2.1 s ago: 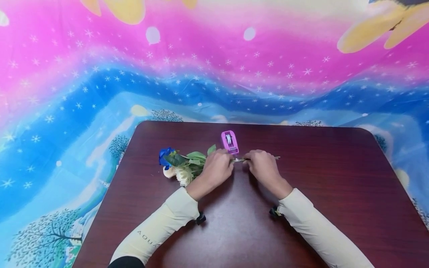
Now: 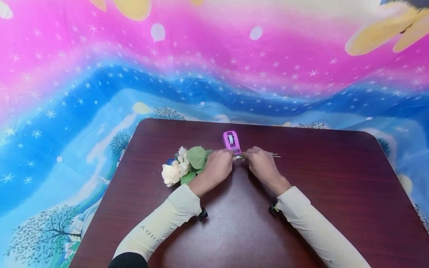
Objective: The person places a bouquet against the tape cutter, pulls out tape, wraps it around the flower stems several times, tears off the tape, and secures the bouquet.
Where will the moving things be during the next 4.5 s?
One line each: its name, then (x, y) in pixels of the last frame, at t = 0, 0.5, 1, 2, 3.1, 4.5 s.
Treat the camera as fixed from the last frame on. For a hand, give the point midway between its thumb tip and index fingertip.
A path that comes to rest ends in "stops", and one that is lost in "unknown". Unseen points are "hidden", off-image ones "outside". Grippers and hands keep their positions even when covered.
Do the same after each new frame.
left hand: (235, 159) (234, 161) (234, 160) (230, 161) (230, 160) (222, 165)
right hand: (246, 156) (243, 157) (243, 155) (243, 153) (243, 155) (237, 162)

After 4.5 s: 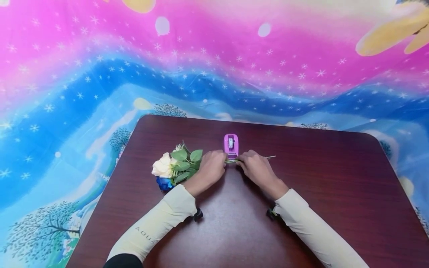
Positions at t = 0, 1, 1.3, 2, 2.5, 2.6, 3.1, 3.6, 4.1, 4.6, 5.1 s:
right hand: (240, 162) (237, 161) (238, 162) (237, 168) (243, 171) (243, 169) (244, 165) (239, 164) (240, 161) stops

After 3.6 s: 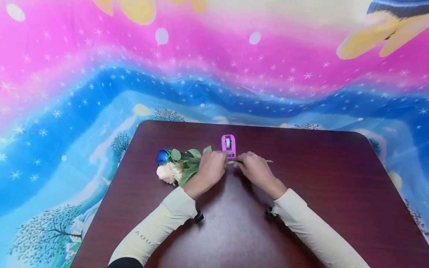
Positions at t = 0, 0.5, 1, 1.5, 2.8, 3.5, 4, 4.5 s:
right hand: (236, 164) (237, 161) (236, 161) (237, 160) (236, 161) (236, 157) stops

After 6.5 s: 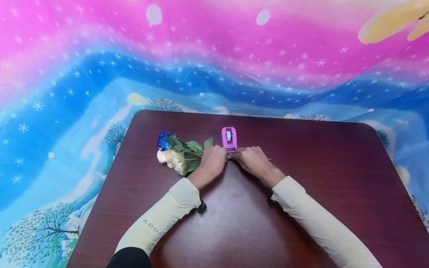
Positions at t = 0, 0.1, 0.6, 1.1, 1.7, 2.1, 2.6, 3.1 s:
bouquet of blue and cream flowers: (192, 154) (192, 154) (194, 144) (205, 128) (231, 118) (227, 127) (203, 135) (204, 137)
left hand: (225, 158) (224, 158) (225, 156) (236, 151) (236, 155) (232, 156) (211, 157) (209, 157)
right hand: (234, 158) (234, 158) (237, 160) (240, 161) (241, 162) (228, 171) (209, 173) (207, 171)

